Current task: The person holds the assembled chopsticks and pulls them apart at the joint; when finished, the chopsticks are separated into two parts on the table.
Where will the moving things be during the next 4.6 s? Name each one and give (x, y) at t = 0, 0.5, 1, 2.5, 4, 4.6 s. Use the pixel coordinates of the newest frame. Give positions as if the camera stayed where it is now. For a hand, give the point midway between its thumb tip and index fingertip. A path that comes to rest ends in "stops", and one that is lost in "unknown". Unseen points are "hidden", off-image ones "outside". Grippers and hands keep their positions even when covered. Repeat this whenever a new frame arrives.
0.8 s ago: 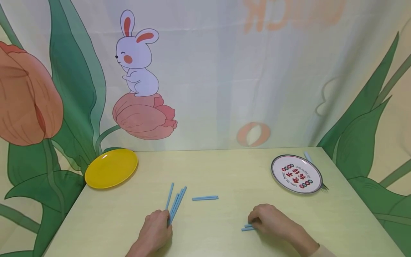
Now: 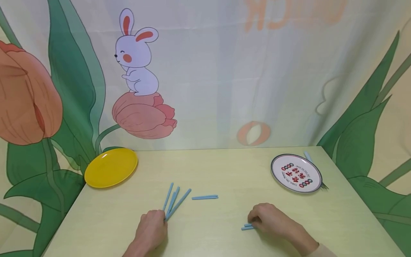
light blue chopstick upper half: (183, 198) (184, 198) (187, 195) (215, 195) (226, 201) (223, 202)
light blue chopstick lower half: (169, 216) (168, 215) (170, 210) (193, 201) (205, 202) (205, 202)
left hand: (168, 216) (167, 215) (169, 211) (189, 199) (200, 197) (202, 197)
right hand: (247, 217) (247, 217) (247, 211) (238, 194) (224, 195) (222, 196)

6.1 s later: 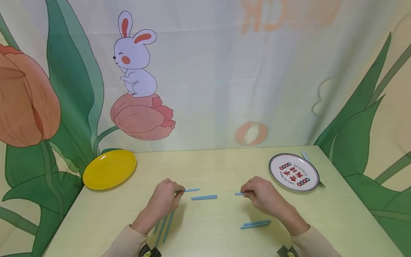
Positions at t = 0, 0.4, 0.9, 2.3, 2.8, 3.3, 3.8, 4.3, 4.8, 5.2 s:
light blue chopstick upper half: (243, 193) (243, 195) (244, 198) (245, 205) (245, 208) (245, 210) (244, 211) stops
light blue chopstick lower half: (189, 191) (191, 190) (194, 188) (202, 191) (203, 192) (204, 192) stops
left hand: (186, 188) (187, 187) (189, 186) (197, 187) (198, 187) stops
right hand: (240, 189) (241, 190) (241, 193) (241, 200) (241, 203) (242, 205) (241, 206) stops

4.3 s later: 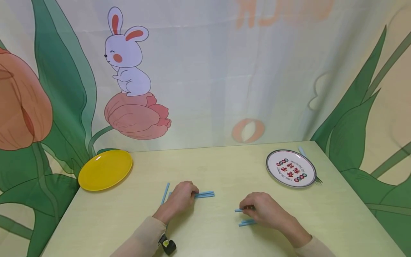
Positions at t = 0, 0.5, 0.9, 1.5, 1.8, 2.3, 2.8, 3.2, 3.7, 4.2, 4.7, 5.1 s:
light blue chopstick upper half: (242, 210) (243, 211) (243, 212) (243, 215) (243, 216) (244, 218) stops
light blue chopstick lower half: (164, 232) (164, 232) (164, 232) (164, 232) (164, 232) (164, 232) (164, 232) (164, 232) (166, 227) (168, 222) (170, 217) (170, 217)
left hand: (198, 188) (198, 188) (198, 189) (197, 188) (197, 188) (193, 189) (186, 195) (182, 201) (177, 209) (173, 214) stops

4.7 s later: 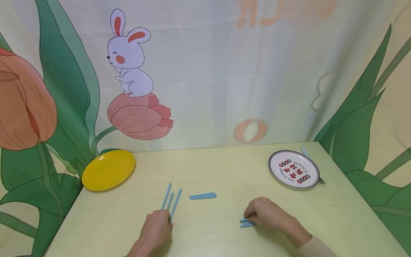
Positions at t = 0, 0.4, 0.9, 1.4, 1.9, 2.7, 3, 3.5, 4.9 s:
light blue chopstick upper half: (177, 201) (178, 200) (181, 196) (189, 185) (199, 179) (213, 177) (219, 178) (222, 182) (259, 172)
light blue chopstick lower half: (171, 218) (171, 217) (172, 213) (176, 200) (184, 189) (196, 182) (201, 181) (207, 182) (170, 177)
left hand: (174, 216) (172, 216) (173, 210) (177, 197) (182, 186) (192, 178) (198, 177) (205, 178) (173, 174)
right hand: (243, 213) (243, 213) (243, 208) (241, 198) (239, 191) (234, 183) (229, 180) (224, 179) (254, 169)

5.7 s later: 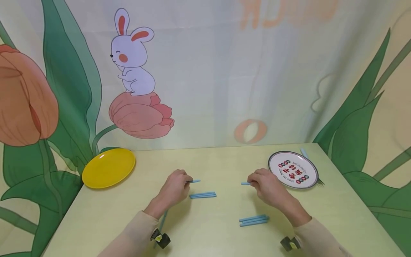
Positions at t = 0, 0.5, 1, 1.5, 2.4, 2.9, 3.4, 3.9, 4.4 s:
light blue chopstick upper half: (249, 183) (249, 187) (249, 190) (248, 194) (247, 198) (247, 200) (246, 204) (246, 207) (247, 210)
light blue chopstick lower half: (192, 181) (197, 183) (199, 184) (202, 186) (203, 188) (204, 189) (206, 191) stops
left hand: (192, 178) (196, 179) (199, 180) (201, 182) (203, 185) stops
right hand: (246, 179) (247, 181) (246, 184) (245, 187) (245, 192) (245, 194) (244, 198) (244, 200) (244, 204)

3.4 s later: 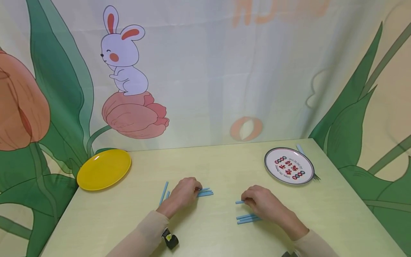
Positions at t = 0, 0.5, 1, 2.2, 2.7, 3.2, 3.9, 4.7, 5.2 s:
light blue chopstick upper half: (243, 202) (243, 205) (243, 208) (244, 213) stops
left hand: (201, 185) (201, 186) (201, 186) (200, 185) (194, 188) (186, 195) (179, 201) (176, 210) (173, 211)
right hand: (240, 196) (241, 198) (241, 201) (242, 206) stops

